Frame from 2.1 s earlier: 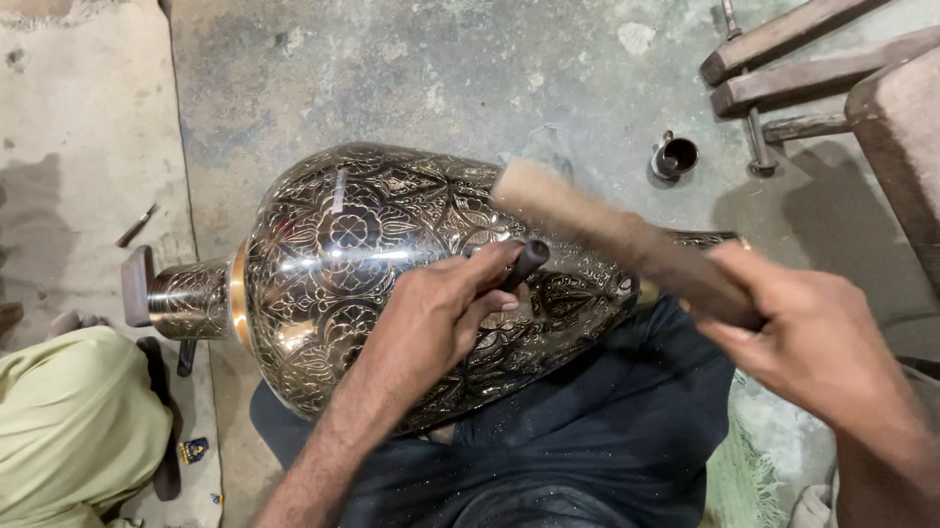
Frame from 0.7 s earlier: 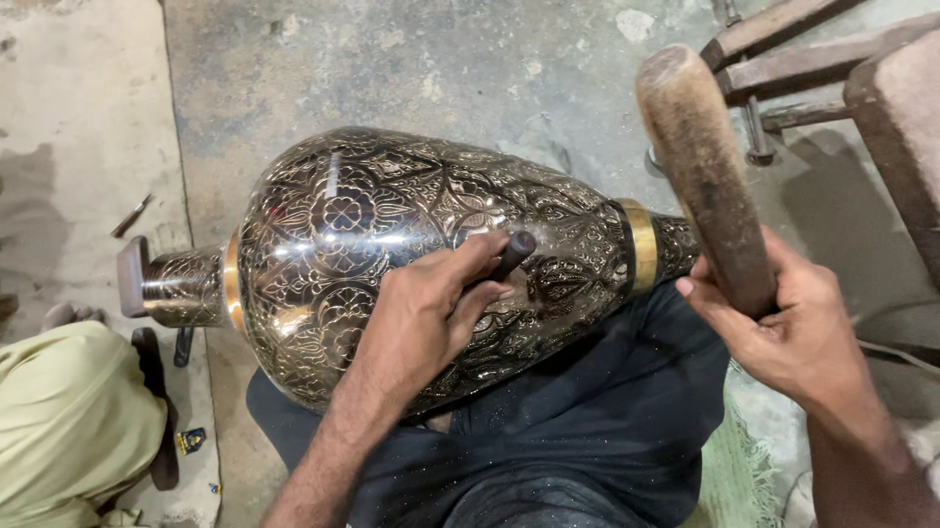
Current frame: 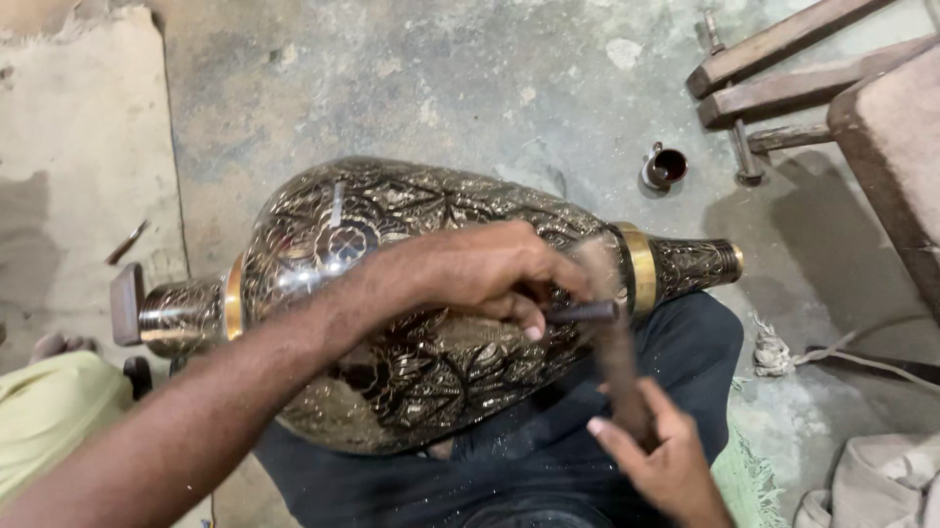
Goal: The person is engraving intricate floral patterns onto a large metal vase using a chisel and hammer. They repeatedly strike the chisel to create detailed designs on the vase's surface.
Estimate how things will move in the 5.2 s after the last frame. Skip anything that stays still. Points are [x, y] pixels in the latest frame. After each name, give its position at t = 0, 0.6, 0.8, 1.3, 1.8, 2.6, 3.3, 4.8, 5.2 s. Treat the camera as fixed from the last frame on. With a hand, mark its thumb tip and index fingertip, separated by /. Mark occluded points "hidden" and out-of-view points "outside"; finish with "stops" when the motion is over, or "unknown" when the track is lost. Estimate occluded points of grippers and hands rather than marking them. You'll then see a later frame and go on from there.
dark metal chisel: [573, 314] [568, 356] [566, 349] [562, 355] [571, 348] [572, 294] [561, 315] [59, 504] [93, 432]
wooden mallet stick: [617, 352] [661, 371] [686, 393] [690, 438] [728, 437] [667, 355] [644, 343] [588, 435] [574, 474]
left hand: [556, 323]/[575, 314] [545, 343]/[570, 350] [542, 346]/[587, 345] [540, 343]/[552, 352] [547, 347]/[590, 342] [551, 312]/[576, 291] [537, 318]/[567, 300] [161, 432]/[146, 399] [214, 509]/[213, 509]
right hand: [601, 425]/[617, 389] [610, 416]/[626, 401] [612, 421]/[636, 412] [600, 421]/[631, 422] [604, 432]/[631, 435] [601, 415]/[622, 399] [616, 398]/[644, 363] [646, 479]/[632, 436] [667, 424]/[659, 424]

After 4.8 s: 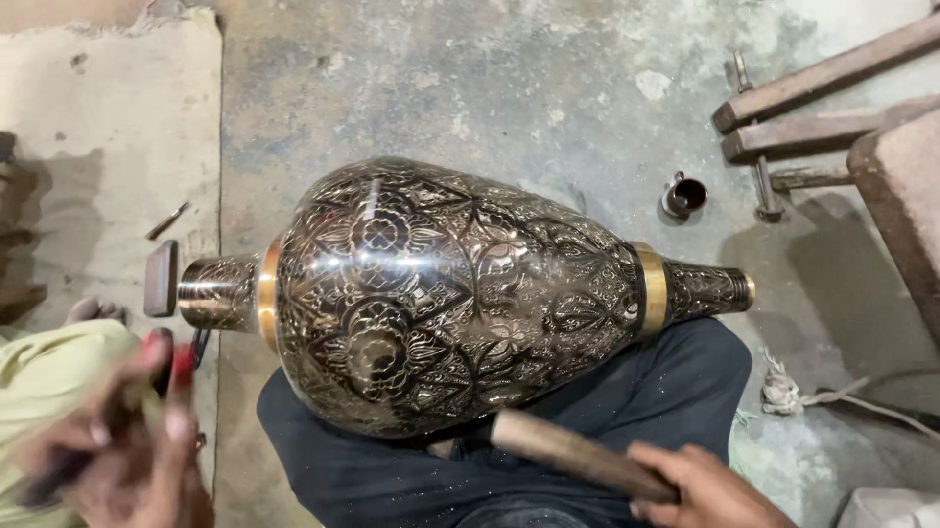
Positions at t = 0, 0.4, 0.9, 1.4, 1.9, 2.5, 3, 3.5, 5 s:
large engraved metal vase: [455, 296] [455, 296] [468, 279] [454, 300] [451, 287] [444, 351] stops
dark metal chisel: [85, 447] [121, 386] [152, 332] [174, 294] [146, 304] [109, 318] [385, 312] [456, 295] [530, 362]
wooden mallet stick: [585, 458] [567, 495] [567, 495] [567, 495] [567, 495] [567, 495] [582, 503] [526, 381] [656, 370]
left hand: [185, 394]/[177, 360] [208, 483]/[207, 483] [136, 334]/[171, 313] [139, 304]/[170, 251] [160, 271]/[209, 247] [139, 318]/[111, 300] [404, 356]/[395, 293] [461, 326]/[459, 262] [515, 377]/[535, 345]
right hand: [639, 508]/[629, 464] [666, 455]/[658, 453] [757, 243]/[747, 237] [745, 246]/[740, 232] [753, 241]/[741, 222] [678, 461]/[689, 442] outside/[624, 519] [556, 442]/[548, 416] [631, 419]/[645, 417]

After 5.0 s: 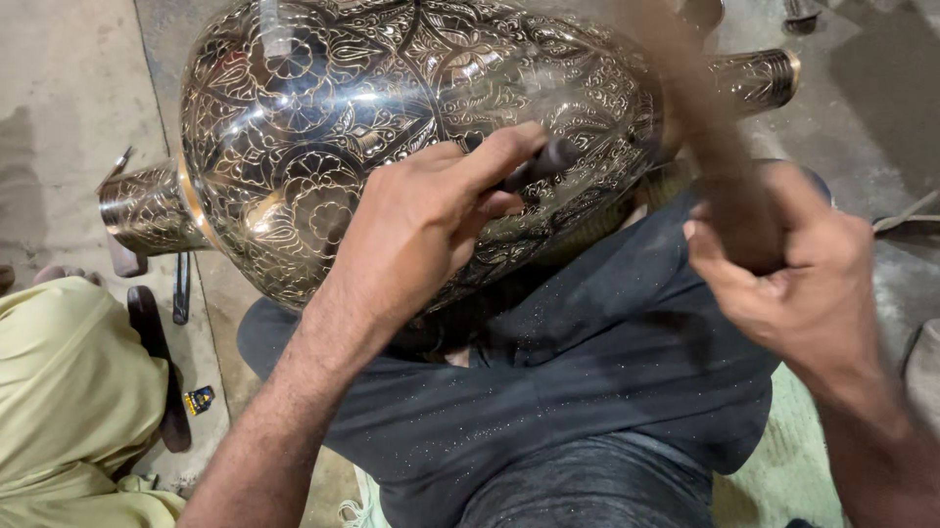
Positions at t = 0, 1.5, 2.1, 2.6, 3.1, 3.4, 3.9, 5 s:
dark metal chisel: [538, 166] [538, 170] [536, 169] [526, 172] [521, 185] [528, 163] [528, 170] [519, 179]
wooden mallet stick: [708, 132] [638, 144] [817, 144] [729, 227] [610, 171] [616, 159] [798, 144] [631, 152]
left hand: [523, 196]/[539, 136] [510, 207]/[532, 142] [512, 201]/[533, 140] [518, 209]/[520, 147] [517, 212]/[520, 165] [511, 197]/[524, 138] [509, 198]/[522, 143] [495, 212]/[514, 149]
right hand: [680, 225]/[699, 218] [667, 255]/[694, 220] [684, 242]/[710, 240] [662, 255]/[689, 226] [663, 251]/[690, 227] [675, 262]/[686, 227] [665, 215]/[698, 212] [705, 245]/[738, 224]

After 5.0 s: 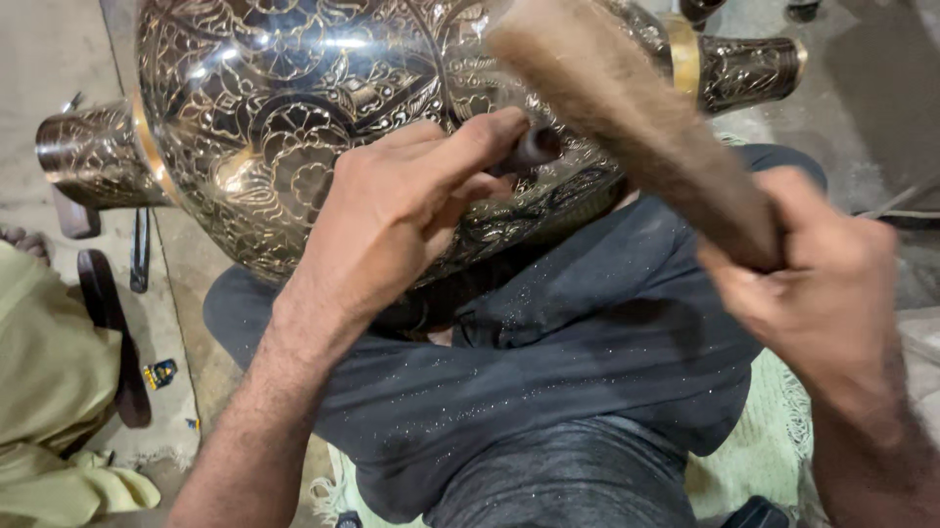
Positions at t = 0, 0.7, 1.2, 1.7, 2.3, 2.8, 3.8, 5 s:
dark metal chisel: [524, 153] [514, 162] [377, 83] [427, 158] [493, 207] [491, 211] [481, 206] [480, 213]
wooden mallet stick: [639, 132] [612, 131] [662, 141] [636, 201] [573, 220] [741, 224] [740, 219] [597, 224]
left hand: [493, 188]/[522, 117] [495, 191]/[507, 132] [381, 127]/[371, 77] [416, 185]/[432, 151] [463, 225]/[500, 188] [459, 226]/[499, 186] [442, 199]/[485, 184] [449, 231]/[481, 190]
right hand: [709, 237]/[746, 216] [685, 235]/[722, 219] [643, 273]/[664, 239] [617, 308]/[630, 277] [594, 316]/[608, 273] [602, 318]/[610, 302] [598, 297]/[617, 290] [591, 299]/[609, 302]

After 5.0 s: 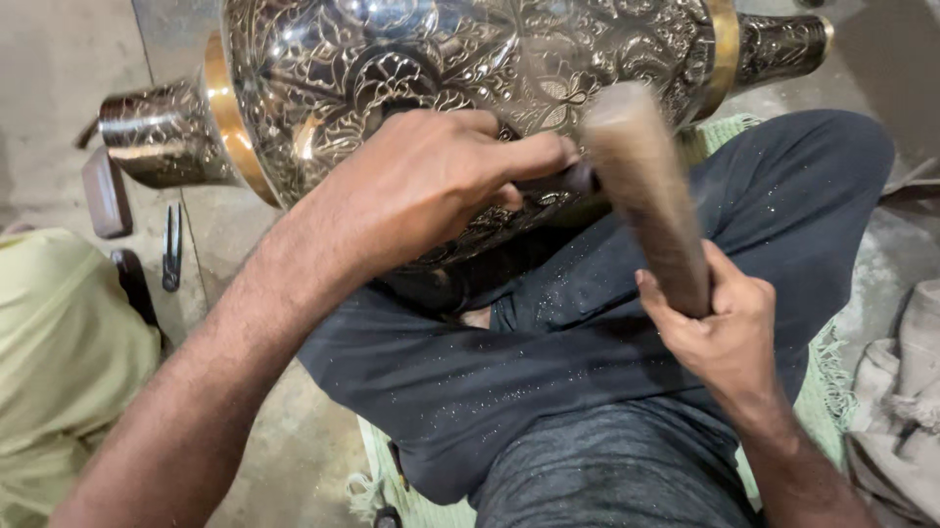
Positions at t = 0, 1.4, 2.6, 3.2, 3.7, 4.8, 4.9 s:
dark metal chisel: [558, 180] [551, 178] [545, 180] [542, 182] [545, 172] [528, 179] [520, 176]
wooden mallet stick: [649, 202] [671, 202] [854, 210] [700, 177] [882, 221] [676, 168] [800, 218]
left hand: [525, 200]/[561, 157] [511, 178]/[558, 159] [507, 199]/[547, 161] [493, 171]/[551, 154] [481, 174]/[549, 147] [469, 188]/[530, 148] [486, 200]/[518, 149]
right hand: [644, 276]/[664, 278] [652, 274]/[678, 271] [653, 272]/[691, 271] [660, 261]/[695, 253] [657, 266]/[694, 269] [666, 252]/[707, 236] [651, 265]/[695, 253]

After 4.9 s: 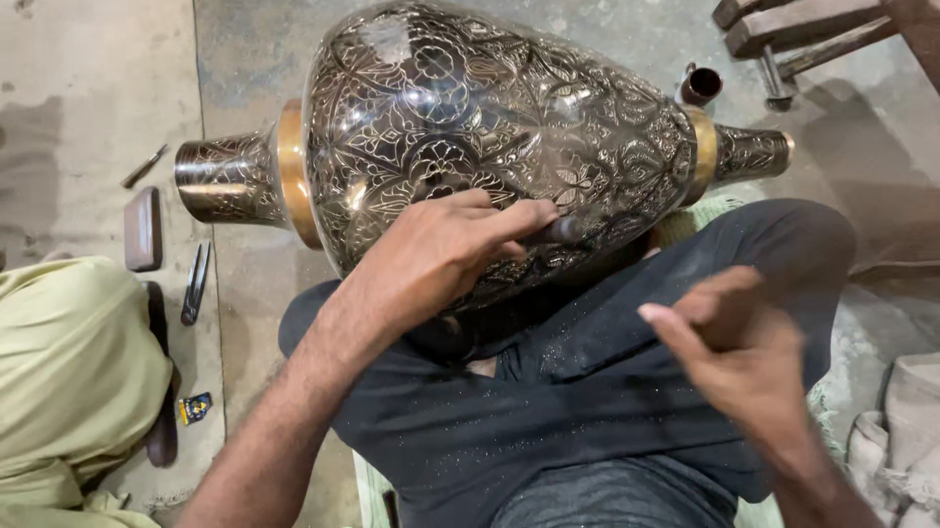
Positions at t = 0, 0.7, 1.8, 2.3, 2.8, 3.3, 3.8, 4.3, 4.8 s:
dark metal chisel: [546, 232] [536, 230] [441, 255] [451, 283] [460, 309] [428, 295] [391, 280] [417, 67] [556, 79]
wooden mallet stick: [764, 279] [826, 223] [448, 320] [443, 316] [490, 263] [412, 323] [556, 189] [822, 190] [717, 175]
left hand: [517, 249]/[547, 211] [513, 245]/[535, 211] [436, 263]/[449, 236] [478, 258]/[453, 241] [474, 257]/[440, 241] [488, 271]/[435, 256] [432, 261]/[390, 261] [447, 94]/[432, 40] [544, 101]/[566, 69]
right hand: [647, 312]/[683, 305] [655, 291]/[689, 287] [681, 265]/[686, 242] [688, 267]/[686, 223] [689, 235]/[700, 224] [612, 247]/[627, 227] [697, 224]/[698, 184] [726, 258]/[743, 240] [720, 257]/[725, 231]

